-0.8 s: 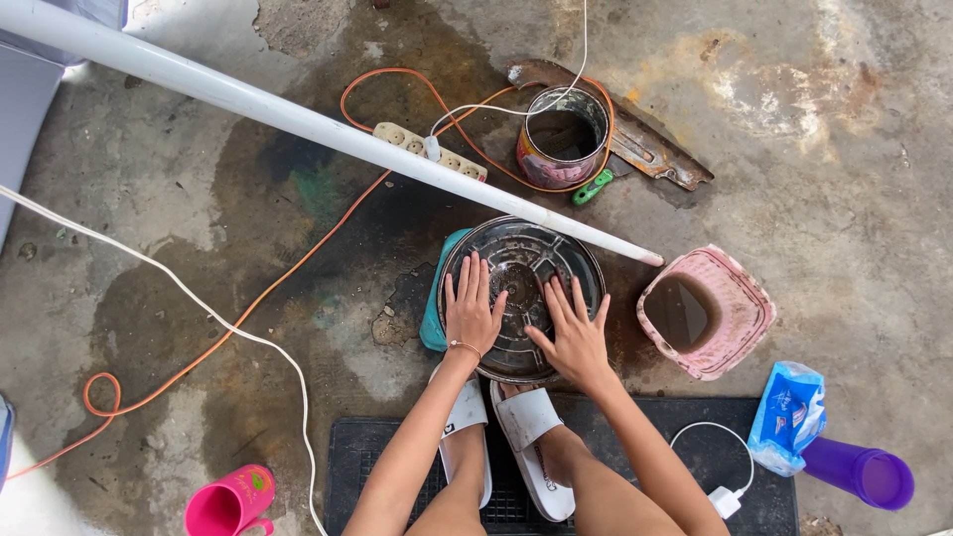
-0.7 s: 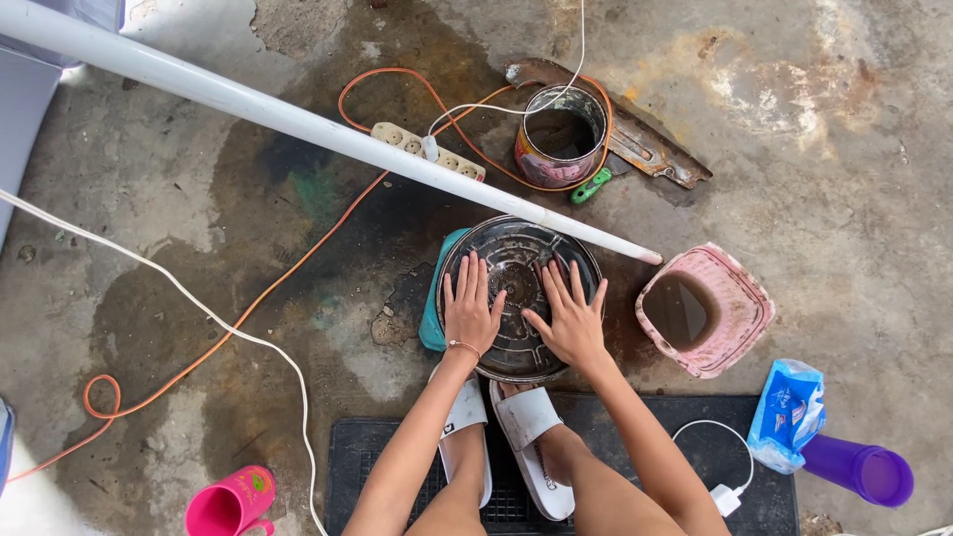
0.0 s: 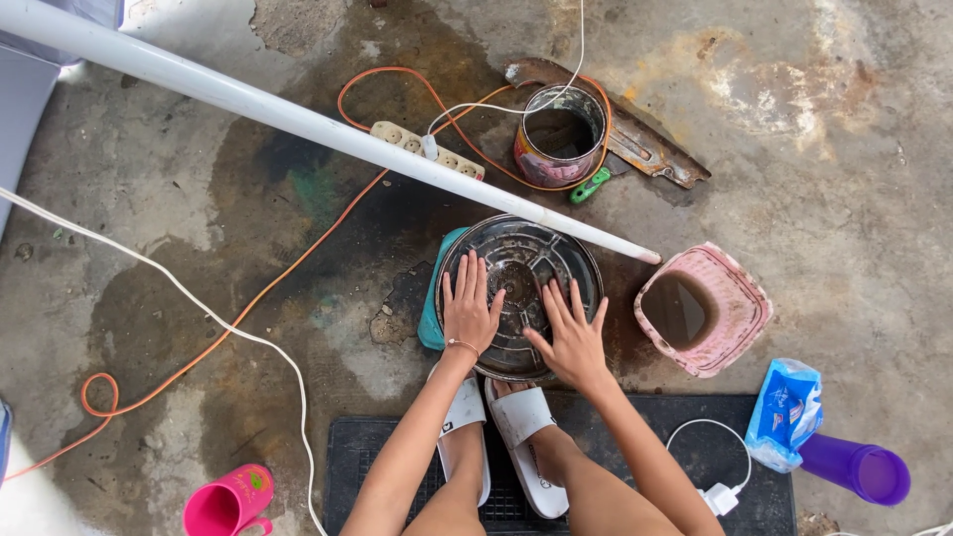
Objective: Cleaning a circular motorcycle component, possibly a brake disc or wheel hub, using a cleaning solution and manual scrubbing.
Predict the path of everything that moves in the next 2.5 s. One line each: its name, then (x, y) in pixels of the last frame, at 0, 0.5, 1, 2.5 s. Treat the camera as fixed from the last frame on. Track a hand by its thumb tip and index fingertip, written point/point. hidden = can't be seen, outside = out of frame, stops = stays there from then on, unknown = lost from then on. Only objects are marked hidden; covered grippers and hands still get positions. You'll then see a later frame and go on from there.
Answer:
right hand: (522, 331)/(542, 289) (518, 322)/(538, 279) (518, 307)/(537, 264) (522, 329)/(542, 286)

